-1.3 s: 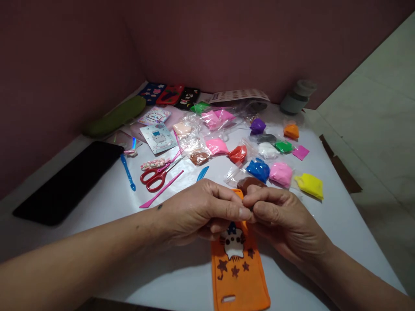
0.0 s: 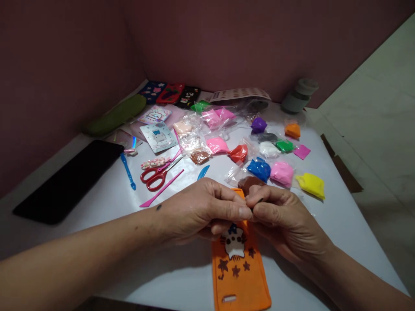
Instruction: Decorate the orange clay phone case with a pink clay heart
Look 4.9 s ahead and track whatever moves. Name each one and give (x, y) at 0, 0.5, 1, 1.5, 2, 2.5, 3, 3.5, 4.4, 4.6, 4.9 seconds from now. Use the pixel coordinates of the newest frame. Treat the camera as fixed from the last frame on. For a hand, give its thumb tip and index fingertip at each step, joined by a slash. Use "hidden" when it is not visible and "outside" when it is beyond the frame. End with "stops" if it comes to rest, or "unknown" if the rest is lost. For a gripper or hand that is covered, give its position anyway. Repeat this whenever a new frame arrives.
small dark clay piece: (252, 210) (253, 204) hidden hidden hidden (254, 199) (249, 197) (248, 197) (243, 201) stops
left hand: (261, 214)/(235, 225) (256, 204)/(250, 225) (258, 209)/(243, 221) (252, 194)/(252, 220) (254, 198)/(258, 224) (252, 199)/(248, 222) (247, 180)/(245, 203) (251, 199)/(248, 213) (248, 205)/(239, 217) (251, 206)/(244, 215) (249, 207)/(239, 215)
right hand: (256, 211)/(254, 205) (258, 205)/(245, 195) (254, 205)/(252, 200) (255, 194)/(246, 196) (251, 198)/(250, 199) (253, 199)/(250, 192) (258, 189)/(256, 194) (254, 194)/(251, 194) (246, 202)/(243, 197) (245, 198)/(245, 204) (244, 200)/(245, 205)

